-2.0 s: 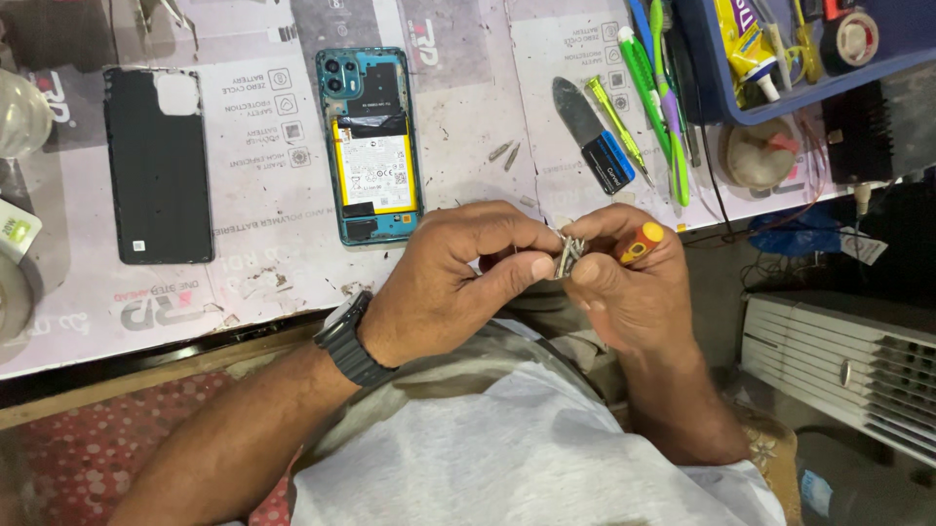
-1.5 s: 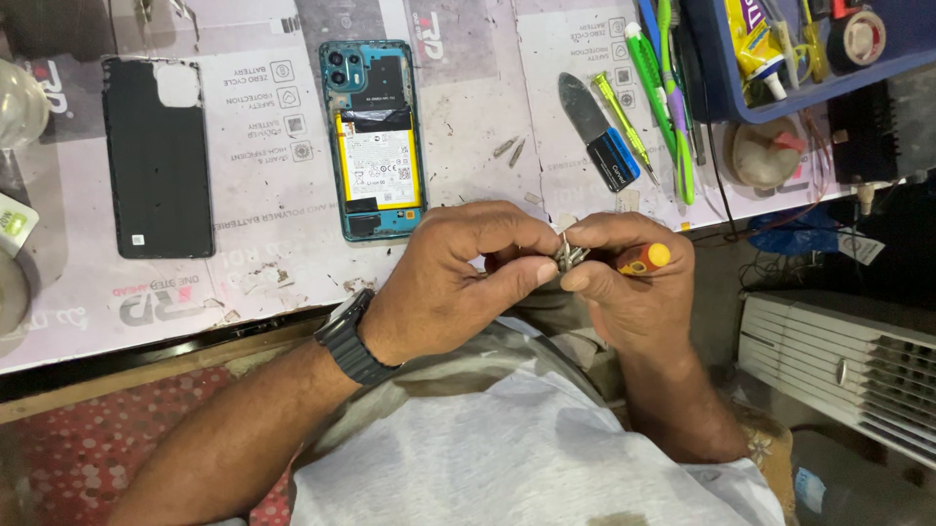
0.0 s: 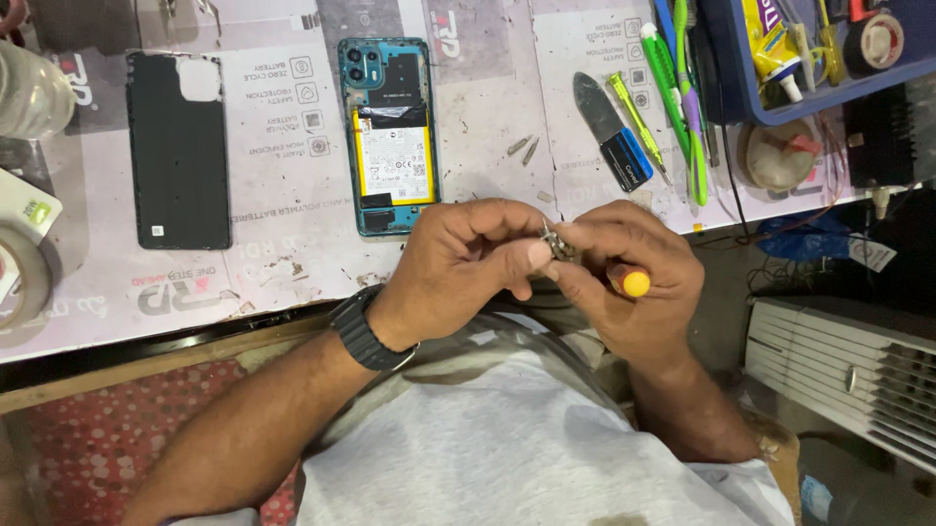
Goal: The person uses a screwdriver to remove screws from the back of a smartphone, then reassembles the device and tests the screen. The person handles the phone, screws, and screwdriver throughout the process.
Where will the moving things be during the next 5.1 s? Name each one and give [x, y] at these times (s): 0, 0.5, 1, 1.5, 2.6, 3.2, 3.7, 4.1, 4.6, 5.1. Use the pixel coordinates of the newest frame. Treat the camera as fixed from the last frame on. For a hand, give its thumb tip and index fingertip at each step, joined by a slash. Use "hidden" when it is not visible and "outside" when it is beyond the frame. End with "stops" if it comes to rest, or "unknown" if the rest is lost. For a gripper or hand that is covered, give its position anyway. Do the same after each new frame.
red and yellow screwdriver: [623, 278] [622, 270] [707, 256] [672, 261] [659, 263] [683, 268] [688, 262] [661, 228] [454, 163] [453, 170]
bunch of metal screwdriver bits: [557, 244] [554, 248] [549, 224] [554, 222] [585, 208] [585, 208] [585, 208] [585, 208] hidden hidden
left hand: [539, 247]/[555, 239] [531, 246]/[556, 226] [532, 229]/[550, 208] [543, 226]/[566, 207] [537, 172]/[515, 161] [528, 141]/[527, 142] [586, 168]/[582, 153] [395, 168]/[388, 156] [348, 224]/[343, 173] [357, 224]/[352, 177]
right hand: [551, 266]/[566, 226] [547, 266]/[577, 224] [646, 236]/[666, 212] [613, 242]/[632, 224] [613, 246]/[637, 217] [634, 251]/[659, 227] [638, 248]/[663, 223] [620, 230]/[632, 215] [444, 174]/[476, 116] [448, 182]/[477, 132]

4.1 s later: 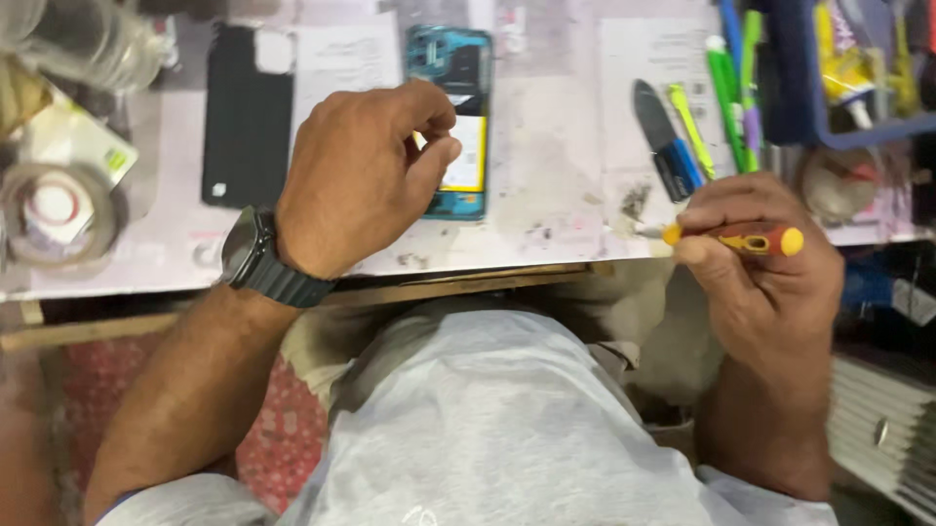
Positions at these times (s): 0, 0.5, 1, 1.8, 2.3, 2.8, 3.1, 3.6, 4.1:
red and yellow screwdriver: [727, 238] [508, 144] [503, 151] [504, 154] [496, 153] [417, 172] [424, 169] [433, 164] [419, 156]
left hand: [450, 143]/[443, 129] [386, 196]/[387, 142] stops
right hand: [680, 235]/[696, 221] [494, 154]/[541, 96] [494, 163]/[539, 114] [497, 164]/[543, 118] [490, 164]/[531, 116] [419, 216]/[422, 166] [441, 186]/[432, 155] [446, 183]/[450, 148] [439, 173]/[424, 126]

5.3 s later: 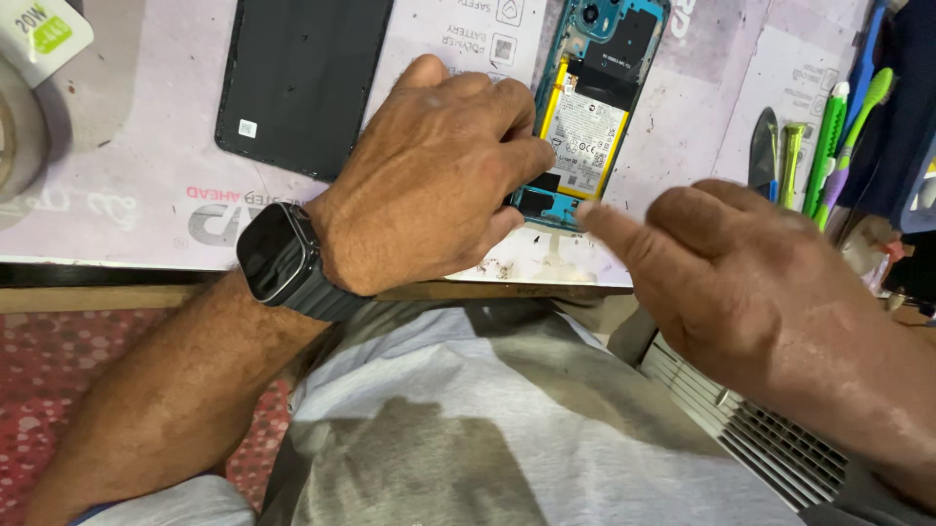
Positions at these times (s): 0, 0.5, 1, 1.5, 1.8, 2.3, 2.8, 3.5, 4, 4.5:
red and yellow screwdriver: hidden [619, 226] [616, 219] [614, 220] [620, 222] [622, 222] [644, 244] [604, 230] [580, 217] [587, 220]
right hand: [647, 271]/[610, 203] [608, 255]/[626, 197] [641, 231]/[639, 180] [599, 253]/[613, 195] [615, 248]/[631, 189] [648, 253]/[637, 210] [644, 269]/[664, 241] [630, 255]/[620, 227] [608, 228]/[589, 175] [582, 244]/[590, 183]

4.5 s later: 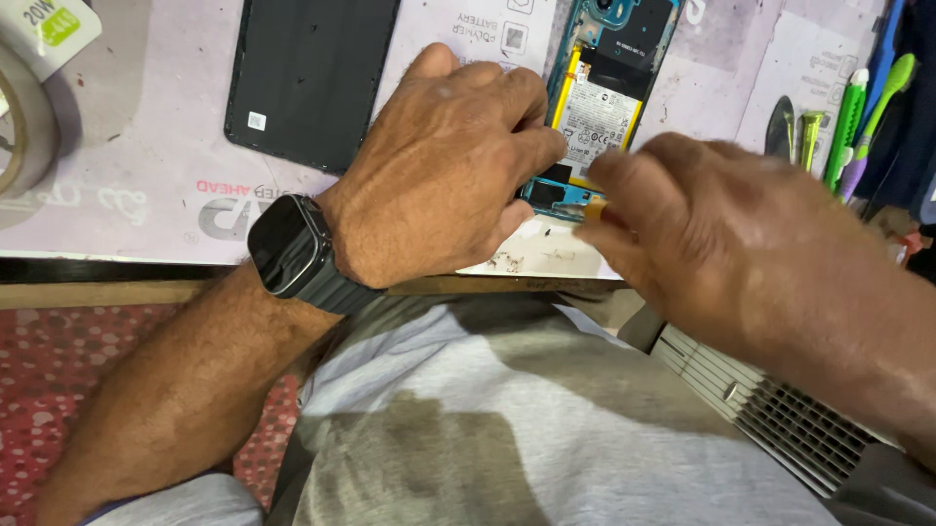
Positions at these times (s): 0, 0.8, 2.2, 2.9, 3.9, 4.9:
red and yellow screwdriver: [600, 213] [596, 217] [597, 226] [592, 231] [667, 243] [704, 234]
right hand: [594, 238]/[603, 176] [617, 237]/[615, 194] [614, 245]/[612, 210] [620, 269]/[604, 208] [668, 266]/[686, 243] [716, 264]/[733, 243]

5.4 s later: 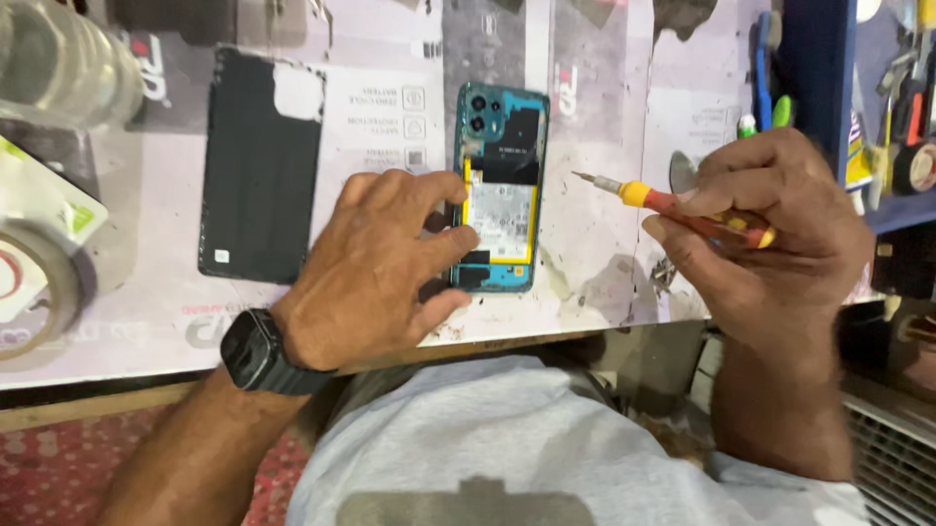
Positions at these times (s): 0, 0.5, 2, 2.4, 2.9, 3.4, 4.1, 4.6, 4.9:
red and yellow screwdriver: [680, 209] [626, 144] [590, 152] [599, 144] [592, 135] stops
right hand: [649, 206]/[688, 189] [603, 151]/[699, 117] [586, 197]/[632, 142] [594, 176]/[655, 126] [593, 172]/[625, 126] [605, 165]/[626, 124] [607, 152]/[625, 110] [588, 173]/[612, 132] [603, 164]/[620, 124]

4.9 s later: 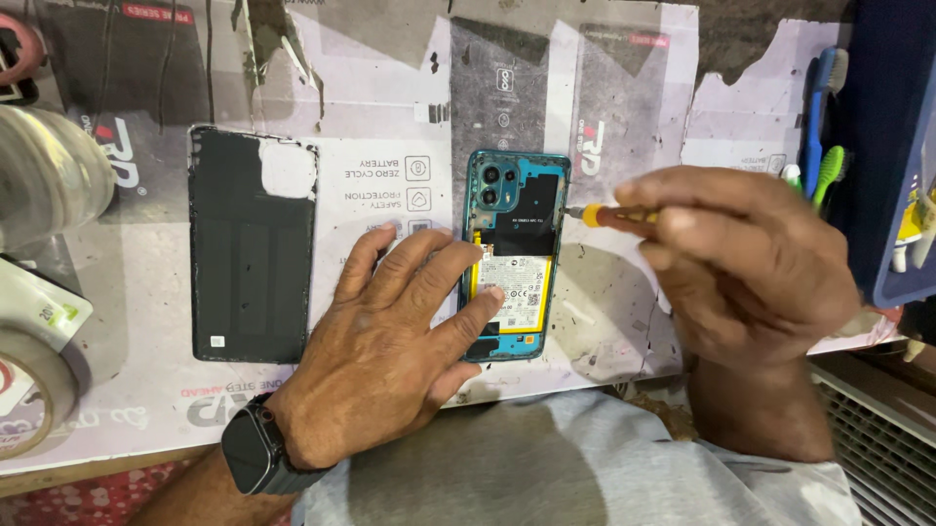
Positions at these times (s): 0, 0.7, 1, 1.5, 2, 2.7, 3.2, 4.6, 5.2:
red and yellow screwdriver: [624, 219] [624, 216] [626, 212] [604, 214] [606, 217] [630, 232] [681, 273] [764, 304] [750, 235]
left hand: [467, 378]/[491, 298] [465, 377]/[491, 296] [466, 378]/[491, 294] [463, 380]/[490, 297] [463, 379]/[489, 297] [461, 386]/[488, 302] [540, 219]/[549, 209] [570, 167]/[568, 162] [334, 217]/[331, 167]
right hand: [645, 251]/[670, 218] [642, 243]/[667, 208] [618, 243]/[644, 194] [626, 246]/[616, 170] [623, 246]/[617, 184] [636, 260]/[656, 228] [646, 259]/[676, 246] [737, 303]/[772, 297] [737, 272]/[748, 265]

